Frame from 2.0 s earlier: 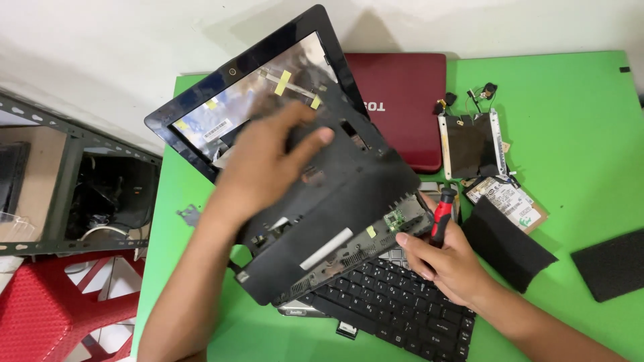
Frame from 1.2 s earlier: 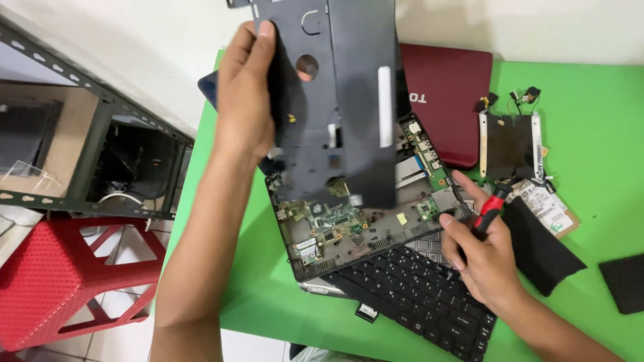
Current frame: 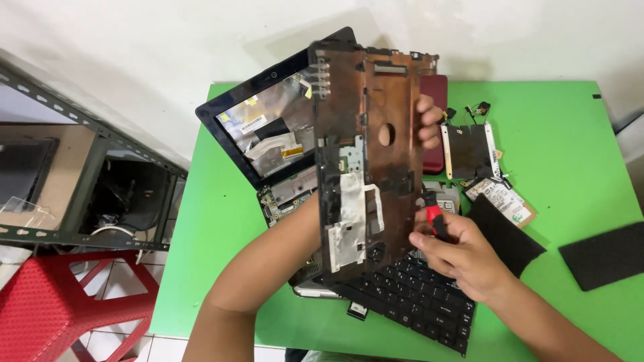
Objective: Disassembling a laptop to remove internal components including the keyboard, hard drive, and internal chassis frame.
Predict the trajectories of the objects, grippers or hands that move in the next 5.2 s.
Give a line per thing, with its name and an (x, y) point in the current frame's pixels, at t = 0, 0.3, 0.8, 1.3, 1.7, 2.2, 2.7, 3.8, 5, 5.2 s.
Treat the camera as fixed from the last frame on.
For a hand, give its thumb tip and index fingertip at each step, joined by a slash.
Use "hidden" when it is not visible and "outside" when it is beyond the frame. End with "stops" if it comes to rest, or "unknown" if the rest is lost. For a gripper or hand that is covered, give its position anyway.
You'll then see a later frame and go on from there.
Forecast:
black laptop palmrest frame with copper underside: (370, 159) (401, 134) (413, 186) (381, 199) (384, 187) (377, 183) (373, 182) (361, 188) (377, 183) (389, 181)
red and black screwdriver: (437, 221) (500, 200) (542, 152) (464, 162) (479, 231) (396, 268) (402, 252) stops
thin black cloth piece: (506, 238) (506, 238) (506, 238) (506, 238) (506, 238) (506, 238) (506, 238) (381, 158) (306, 192) (316, 167)
left hand: (390, 136)/(417, 110) (338, 100)/(377, 111) (347, 205)/(357, 166) (334, 188)/(343, 188) (316, 172)/(328, 169) (301, 163)/(318, 173) (290, 155)/(308, 180) (285, 159)/(320, 176) (285, 154)/(314, 166) (286, 150)/(321, 163)
right hand: (416, 241)/(411, 228) (471, 216)/(468, 195) (505, 171)/(501, 157) (446, 173)/(441, 160) (471, 244)/(441, 235) (425, 264)/(409, 270) (511, 214)/(510, 209) (384, 172)/(379, 158) (312, 209)/(307, 208) (328, 182)/(322, 181)

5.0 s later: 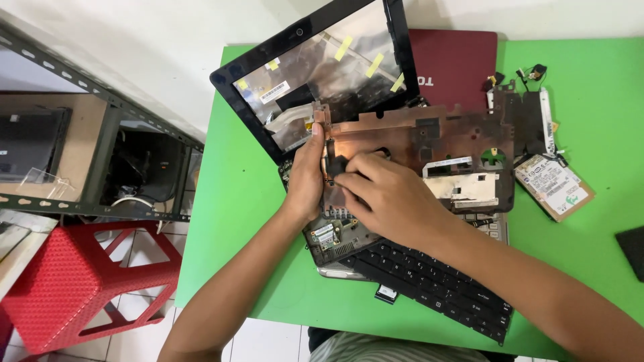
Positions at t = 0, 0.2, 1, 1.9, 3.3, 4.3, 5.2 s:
black laptop palmrest frame with copper underside: (418, 156) (435, 155) (417, 160) (408, 151) (376, 110) (411, 137) (420, 155)
thin black cloth piece: (340, 166) (351, 138) (498, 85) (582, 90) (529, 207) (567, 232) (567, 232)
left hand: (315, 123)/(346, 136) (317, 117)/(355, 133) (319, 123)/(352, 144) (287, 130)/(321, 115) (296, 122)/(289, 146) (314, 140)/(314, 146) (338, 151)/(336, 157)
right hand: (345, 185)/(339, 183) (363, 155)/(357, 154) (495, 85)/(471, 56) (498, 129)/(507, 99) (478, 186)/(478, 175) (447, 200)/(437, 203) (425, 207)/(413, 209)

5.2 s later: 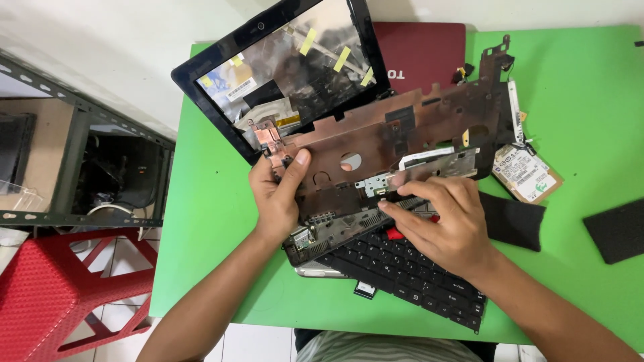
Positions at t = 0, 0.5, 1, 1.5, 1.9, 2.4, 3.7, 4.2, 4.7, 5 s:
black laptop palmrest frame with copper underside: (387, 151) (388, 143) (424, 156) (550, 79) (432, 126) (423, 136) (417, 136) stops
left hand: (305, 149)/(304, 156) (296, 147)/(296, 150) (297, 181)/(327, 145) (335, 176)/(344, 153) (329, 176)/(341, 158) (319, 166)/(327, 154) (340, 188)/(358, 163) (337, 185)/(356, 168) (337, 185)/(356, 169) (338, 183)/(359, 164)
right hand: (396, 203)/(383, 206) (400, 203)/(387, 199) (485, 161)/(483, 153) (576, 113)/(589, 97) (461, 172)/(456, 160) (453, 184)/(451, 174) (405, 197)/(406, 189) (408, 197)/(407, 210) (407, 195)/(405, 195) (406, 197)/(406, 189)

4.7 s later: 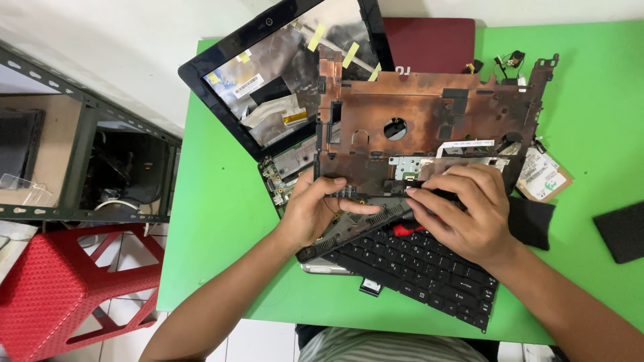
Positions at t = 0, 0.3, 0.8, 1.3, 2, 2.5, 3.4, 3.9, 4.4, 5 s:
black laptop palmrest frame with copper underside: (425, 133) (425, 134) (429, 138) (432, 141) (419, 130) (421, 131) (420, 129) (414, 126) (420, 132) (570, 88)
open black laptop with exposed motherboard: (305, 136) (305, 136) (305, 136) (305, 136) (305, 136) (305, 136) (305, 136) (305, 136) (305, 136) (330, 124)
left hand: (344, 181)/(363, 165) (345, 180)/(366, 161) (350, 187)/(372, 168) (352, 190)/(373, 170) (335, 182)/(352, 170) (341, 179)/(360, 164) (340, 181)/(358, 165) (336, 178)/(338, 176) (336, 174)/(348, 174) (395, 220)/(404, 202)
right hand: (414, 192)/(413, 192) (414, 194)/(414, 187) (411, 194)/(395, 186) (414, 197)/(400, 193) (416, 188)/(427, 172) (418, 190)/(442, 175) (407, 190)/(449, 153) (418, 186)/(449, 157) (409, 199)/(422, 169) (637, 128)/(621, 152)

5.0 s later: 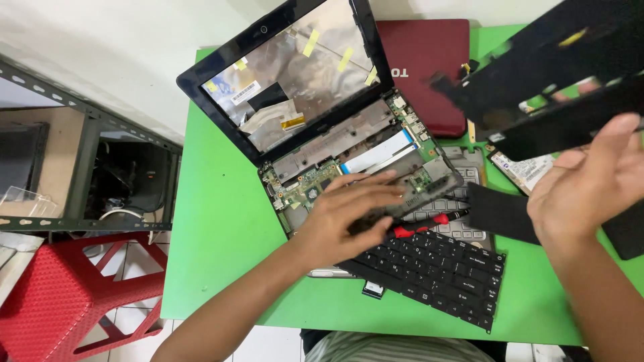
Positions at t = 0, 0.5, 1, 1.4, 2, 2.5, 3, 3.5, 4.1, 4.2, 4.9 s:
black laptop palmrest frame with copper underside: (563, 85) (538, 82) (522, 89) stops
open black laptop with exposed motherboard: (324, 129) (322, 131) (310, 139) (315, 138) (322, 145) (337, 147) (320, 142) (354, 146) (371, 149) (368, 148) (381, 149)
red and black screwdriver: (425, 224) (425, 224) (425, 224) (425, 224) (425, 224) (439, 251) (456, 260) (483, 125) (475, 118) (469, 123) (463, 131)
left hand: (393, 222)/(401, 204) (383, 232)/(387, 206) (367, 224)/(373, 196) (363, 208)/(362, 188) (258, 116)/(242, 100) (266, 116)/(260, 117) (238, 116)/(233, 105) (270, 108)/(267, 94) (304, 106)/(298, 94) (297, 110)/(288, 91) (331, 210)/(322, 211)
right hand: (633, 123)/(618, 147) (526, 118)/(535, 119) (474, 158)/(463, 147) (433, 200)/(417, 185) (423, 216)/(409, 200) (457, 253)/(449, 225) (482, 255)/(478, 249) (500, 148)/(481, 143) (453, 148)/(481, 137) (452, 144)/(475, 142) (459, 141)/(476, 145)

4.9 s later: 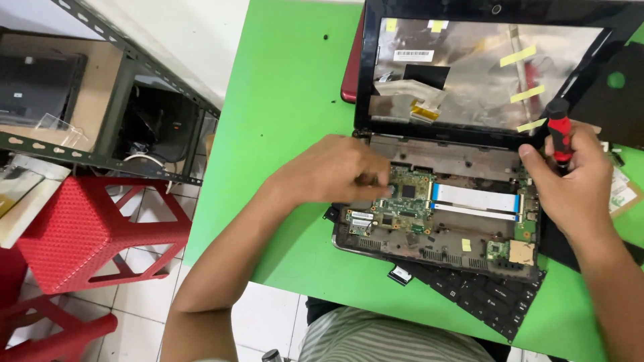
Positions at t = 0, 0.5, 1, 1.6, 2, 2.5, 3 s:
red and black screwdriver: (562, 139) (551, 139) (546, 139) stops
left hand: (388, 194)/(378, 194) (357, 242)/(358, 211) (370, 222)/(359, 214) (393, 182)/(400, 178) (391, 193)/(392, 189) (361, 178)/(387, 191) (360, 181)/(378, 195)

